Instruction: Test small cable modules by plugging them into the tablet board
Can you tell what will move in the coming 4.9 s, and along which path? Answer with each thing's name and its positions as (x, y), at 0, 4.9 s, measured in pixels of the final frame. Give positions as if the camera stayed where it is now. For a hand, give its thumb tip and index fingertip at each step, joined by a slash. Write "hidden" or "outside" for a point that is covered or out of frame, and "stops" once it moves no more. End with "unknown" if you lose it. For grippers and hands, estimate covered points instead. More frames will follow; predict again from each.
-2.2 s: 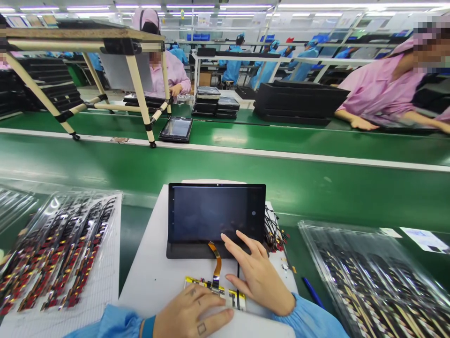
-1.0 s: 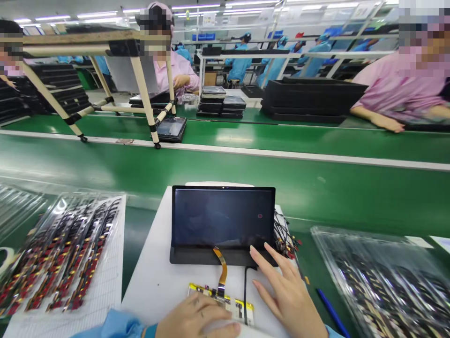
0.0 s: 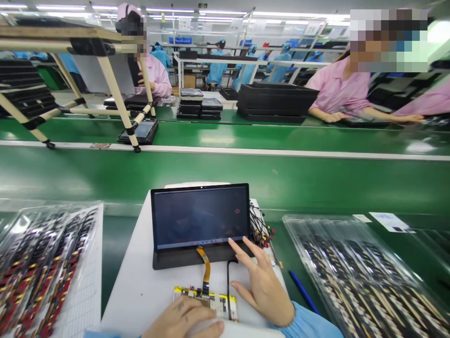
white foam block: (239, 330) (283, 322)
right hand: (235, 275)/(232, 254) (404, 291)/(412, 293)

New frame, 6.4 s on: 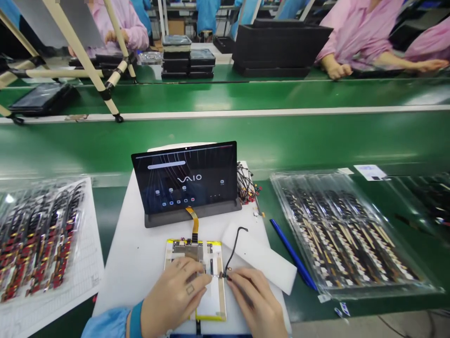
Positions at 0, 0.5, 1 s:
black flex cable module: (233, 251) (220, 242) (218, 241)
right hand: (237, 282)/(229, 277) (228, 274)/(218, 268) (229, 276)/(218, 271)

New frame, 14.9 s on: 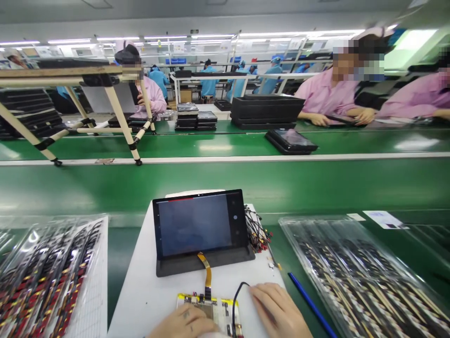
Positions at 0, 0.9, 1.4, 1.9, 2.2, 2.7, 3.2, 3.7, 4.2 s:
white foam block: hidden hidden (209, 321) (211, 324) (212, 326) (225, 330) (234, 332) (237, 331) (222, 322)
right hand: (260, 298)/(249, 293) (234, 224)/(238, 203) (236, 248)/(234, 231) (236, 251)/(230, 237) (241, 249)/(237, 236) (242, 245)/(231, 241) (230, 264)/(222, 252) (221, 276)/(215, 256) (236, 253)/(225, 241)

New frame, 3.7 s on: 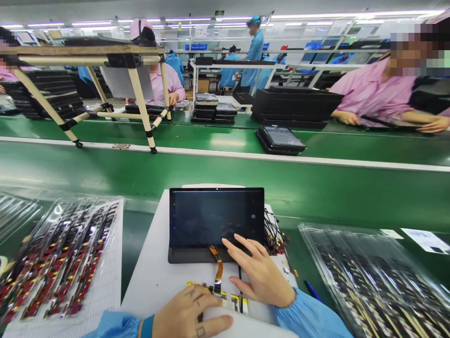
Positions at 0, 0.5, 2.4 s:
white foam block: (245, 327) (230, 315) outside
left hand: (219, 327)/(230, 317) (220, 328)/(229, 315) outside/(233, 313)
right hand: (233, 272)/(226, 251) (251, 252)/(240, 238) outside/(275, 335)

